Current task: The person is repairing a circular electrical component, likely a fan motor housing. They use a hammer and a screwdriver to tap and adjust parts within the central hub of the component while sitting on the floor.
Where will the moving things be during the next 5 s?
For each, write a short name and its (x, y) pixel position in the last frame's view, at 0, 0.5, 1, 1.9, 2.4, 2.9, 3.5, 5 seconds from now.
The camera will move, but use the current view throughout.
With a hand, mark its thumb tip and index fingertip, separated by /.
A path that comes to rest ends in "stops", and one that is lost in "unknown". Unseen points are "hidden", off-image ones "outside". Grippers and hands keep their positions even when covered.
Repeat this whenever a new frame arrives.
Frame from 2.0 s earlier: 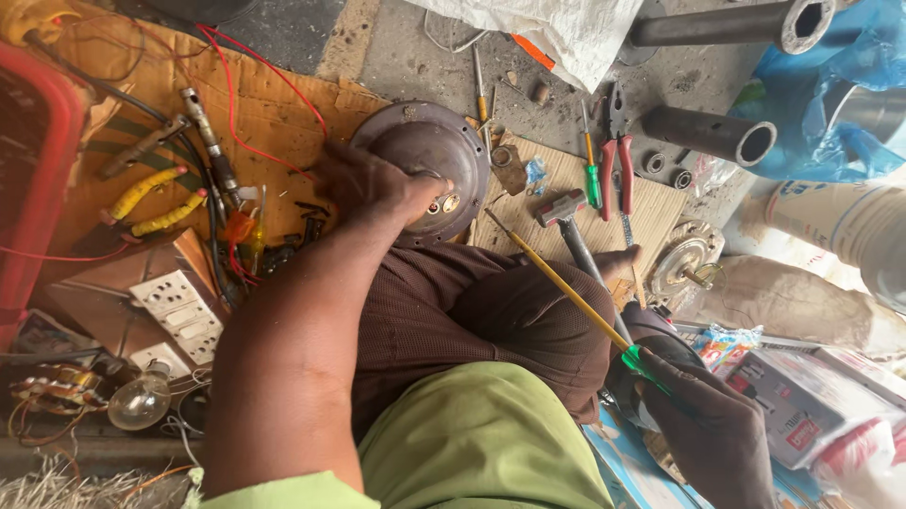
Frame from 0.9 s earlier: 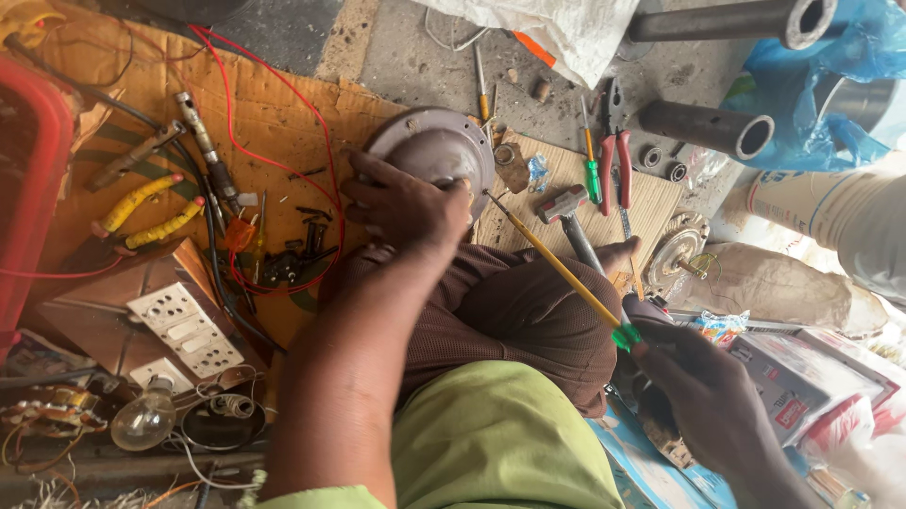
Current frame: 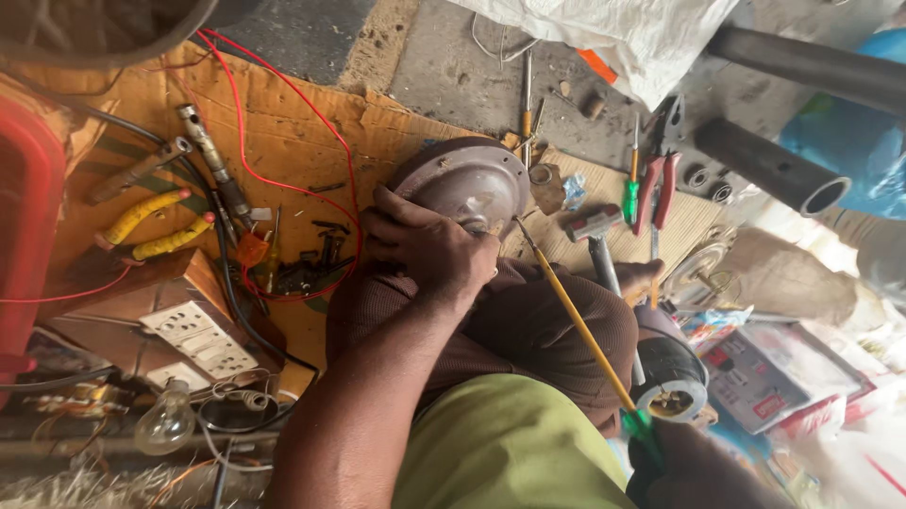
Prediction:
long yellow screwdriver with green handle: (583, 332) (583, 347) (585, 355) (610, 347) (663, 260) (658, 211) (625, 187) (625, 187)
short yellow screwdriver with green handle: (633, 173) (633, 173) (633, 173) (633, 173) (633, 173) (633, 173) (633, 173) (502, 201)
left hand: (485, 241)/(373, 190) (469, 245)/(358, 193) (469, 248)/(354, 196) (487, 209)/(405, 178) (461, 213)/(425, 172) (470, 215)/(461, 198) (477, 225)/(470, 204) (452, 213)/(459, 195)
right hand: (639, 491)/(643, 449) (634, 486)/(646, 491) (636, 488)/(645, 473) (606, 435)/(590, 414) (636, 284)/(645, 264) (623, 229)/(638, 213) (630, 152)/(640, 138) (528, 228)/(531, 200)

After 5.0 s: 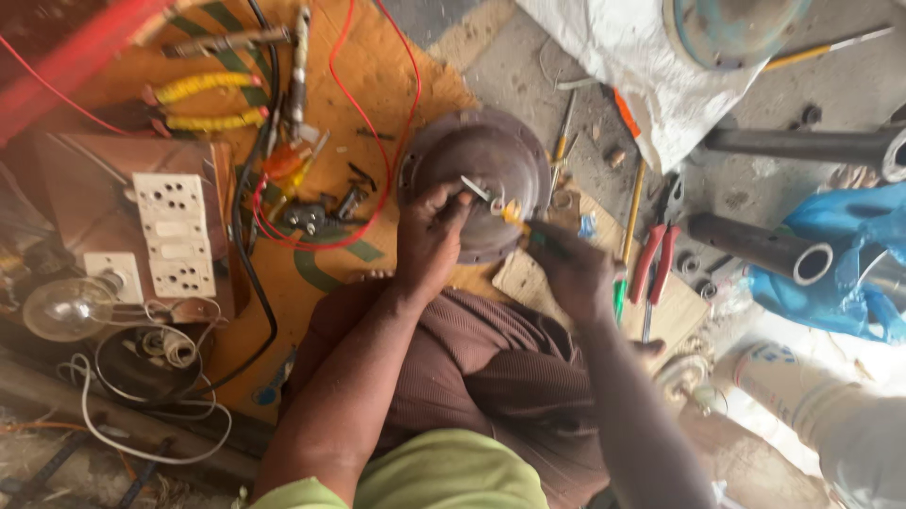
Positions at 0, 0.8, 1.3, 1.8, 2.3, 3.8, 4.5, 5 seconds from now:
round brown fan motor housing: (474, 184) (476, 191) (481, 206) (481, 192) (473, 207) (507, 253) (470, 194) (463, 198)
short yellow screwdriver with green handle: (512, 215) (496, 270) (510, 262) (477, 271) (476, 281) hidden (494, 262) (486, 266)
hammer with dark metal handle: (607, 353) (607, 353) (607, 353) (605, 336) (601, 332) (600, 332) (585, 321) (632, 331)
left hand: (469, 196)/(478, 187) (556, 211)/(524, 244) (522, 203)/(502, 210) (527, 227)/(512, 235) (525, 242)/(502, 248) (565, 319)/(544, 332) (502, 212)/(485, 217) (504, 213)/(488, 216)
right hand: (531, 249)/(539, 225) (574, 217)/(577, 197) (508, 257)/(497, 245) (604, 350)/(603, 342) (588, 319)/(605, 307) (523, 222)/(521, 209) (570, 324)/(610, 308) (662, 278)/(648, 269)

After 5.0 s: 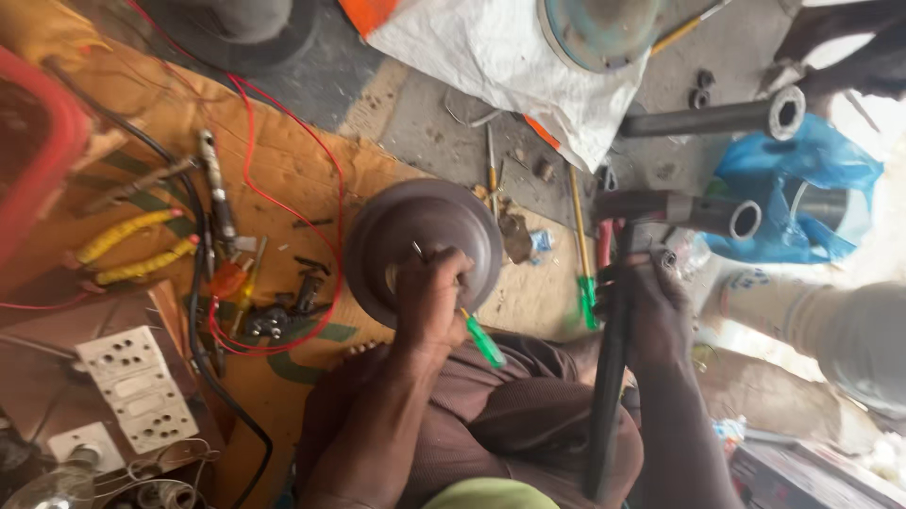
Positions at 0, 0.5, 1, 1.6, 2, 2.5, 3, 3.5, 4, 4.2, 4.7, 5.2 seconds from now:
round brown fan motor housing: (423, 254) (421, 250) (445, 268) (424, 254) (463, 280) (459, 262) (403, 255) (433, 260) (433, 265) (430, 259) (438, 260) (431, 254)
short yellow screwdriver with green handle: (464, 312) (455, 310) (475, 331) (449, 317) (477, 363) (475, 328) (429, 311) (461, 324) (468, 337) (460, 322) stops
hammer with dark metal handle: (614, 332) (602, 390) (636, 370) (576, 400) (576, 400) (576, 400) (541, 406) (584, 392) (572, 371) (599, 364) (584, 323) (588, 372)
left hand: (466, 256)/(452, 265) (457, 256)/(439, 264) (486, 278)/(466, 283) (453, 258)/(440, 266) (502, 324)/(493, 328) (490, 272)/(478, 275) (429, 258)/(413, 262) (476, 260)/(459, 269) (466, 235)/(462, 260) (461, 236)/(453, 259) (472, 242)/(462, 267) (461, 238)/(450, 264)
right hand: (627, 268)/(613, 262) (598, 322)/(578, 333) (655, 293)/(626, 302) (559, 311)/(558, 308) (505, 245)/(496, 240) (552, 321)/(563, 310) (499, 333)/(528, 313) (567, 317)/(566, 309) (543, 289)/(541, 278) (593, 288)/(582, 276) (576, 267)/(561, 269) (584, 287)/(570, 288)

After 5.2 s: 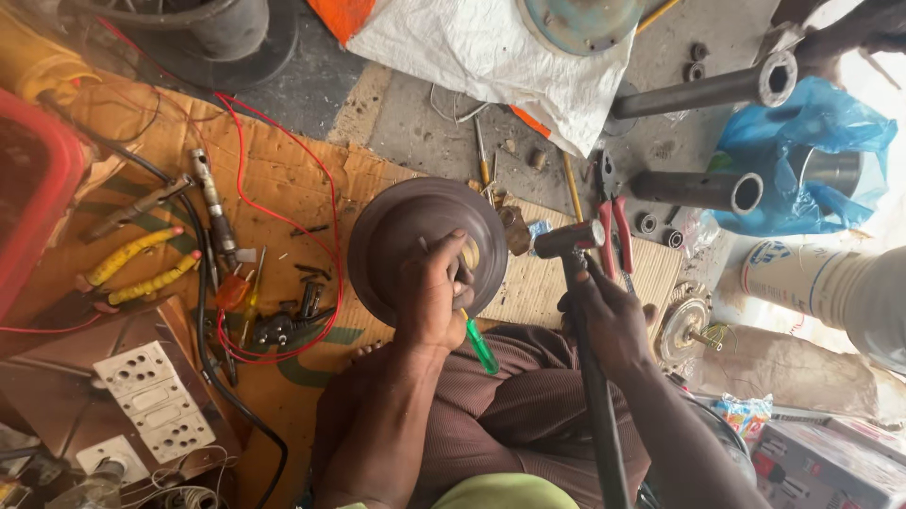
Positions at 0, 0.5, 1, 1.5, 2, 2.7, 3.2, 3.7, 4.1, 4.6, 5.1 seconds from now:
round brown fan motor housing: (428, 253) (411, 264) (435, 256) (448, 257) (448, 251) (470, 297) (434, 237) (422, 261) (420, 260) (426, 261) (399, 249)
short yellow screwdriver with green handle: (466, 317) (466, 319) (461, 331) (464, 337) (478, 328) (532, 388) (479, 296) (463, 315) (462, 317) (469, 324) (441, 302)
hammer with dark metal handle: (593, 361) (606, 358) (595, 395) (744, 268) (598, 353) (585, 372) (569, 343) (565, 356) (564, 356) (622, 315) (606, 392)
left hand: (456, 234)/(447, 261) (461, 214)/(461, 228) (480, 254)/(477, 271) (501, 276)/(487, 296) (496, 259)/(494, 269) (558, 306)/(560, 314) (482, 237)/(474, 253) (462, 246)/(448, 267) (466, 251)/(452, 269) (471, 256)/(470, 267) (432, 239)/(425, 257)
right hand: (586, 275)/(574, 276) (590, 268)/(572, 279) (581, 313)/(567, 316) (753, 215)/(788, 191) (601, 286)/(593, 284) (424, 276)/(426, 239) (561, 302)/(595, 290) (542, 297)/(577, 285) (547, 295)/(573, 285) (621, 236)/(612, 225) (591, 313)/(576, 326)

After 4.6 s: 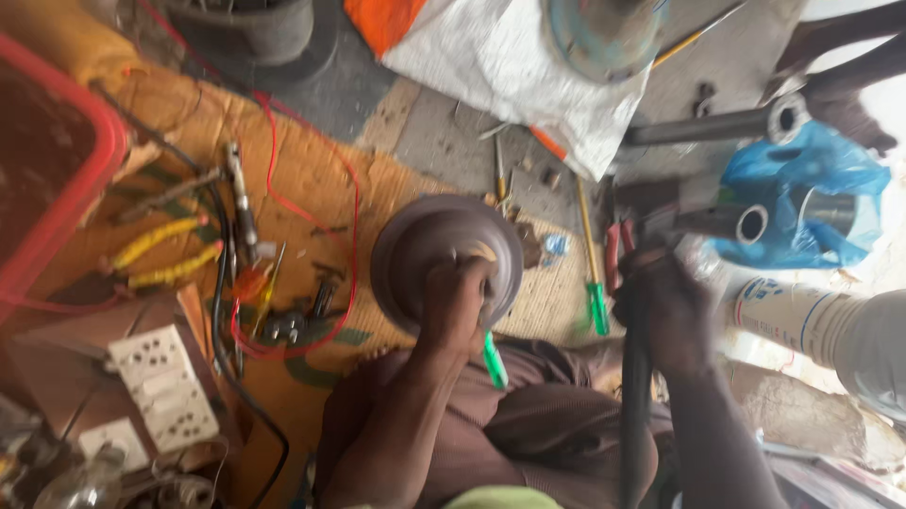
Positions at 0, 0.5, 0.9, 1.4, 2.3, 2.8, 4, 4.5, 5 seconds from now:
round brown fan motor housing: (446, 267) (421, 253) (429, 262) (431, 263) (410, 255) (432, 262) (441, 162) stops
short yellow screwdriver with green handle: (484, 332) (459, 310) (469, 320) (472, 323) (450, 311) (469, 321) (503, 247) (353, 285) (353, 285)
hammer with dark metal handle: (640, 332) (610, 413) (593, 416) (592, 418) (590, 406) (566, 345) (589, 389) (573, 279) (568, 240)
left hand: (489, 266)/(487, 277) (452, 246)/(445, 263) (463, 255)/(448, 273) (470, 257)/(457, 274) (440, 251)/(427, 269) (468, 261)/(455, 271) (497, 247)/(490, 251) (491, 164)/(479, 138) (486, 165)/(480, 148)
right hand: (638, 257)/(627, 246) (596, 334)/(580, 347) (578, 343)/(558, 362) (568, 349)/(557, 356) (568, 350)/(560, 345) (517, 257)/(455, 269) (568, 337)/(566, 329) (572, 222)/(577, 180) (568, 191)/(555, 172)

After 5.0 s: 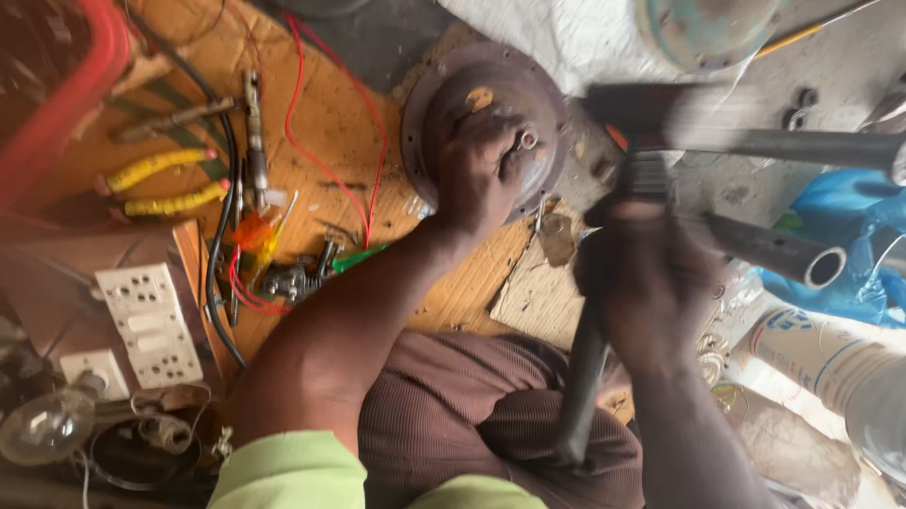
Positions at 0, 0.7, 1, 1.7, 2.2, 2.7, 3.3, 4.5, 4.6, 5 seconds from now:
short yellow screwdriver with green handle: (365, 254) (365, 254) (365, 254) (365, 254) (365, 254) (365, 254) (479, 247) (546, 218) (555, 212) (512, 186)
hammer with dark metal handle: (616, 262) (624, 390) (618, 405) (655, 256) (610, 361) (607, 404) (602, 401) (596, 397) stops
left hand: (532, 147)/(529, 125) (522, 147)/(508, 129) (536, 168)/(505, 116) (519, 154)/(522, 122) (516, 144)/(516, 125) (430, 197)/(422, 187) (451, 275)/(449, 266) (530, 231)/(540, 207) (545, 218)/(553, 196) (488, 188)/(497, 175)
right hand: (626, 201)/(614, 173) (620, 320)/(624, 298) (608, 342)/(617, 322) (649, 229)/(635, 192) (612, 287)/(619, 261) (574, 336)/(599, 305) (567, 327)/(589, 294) (562, 323)/(581, 294) stops

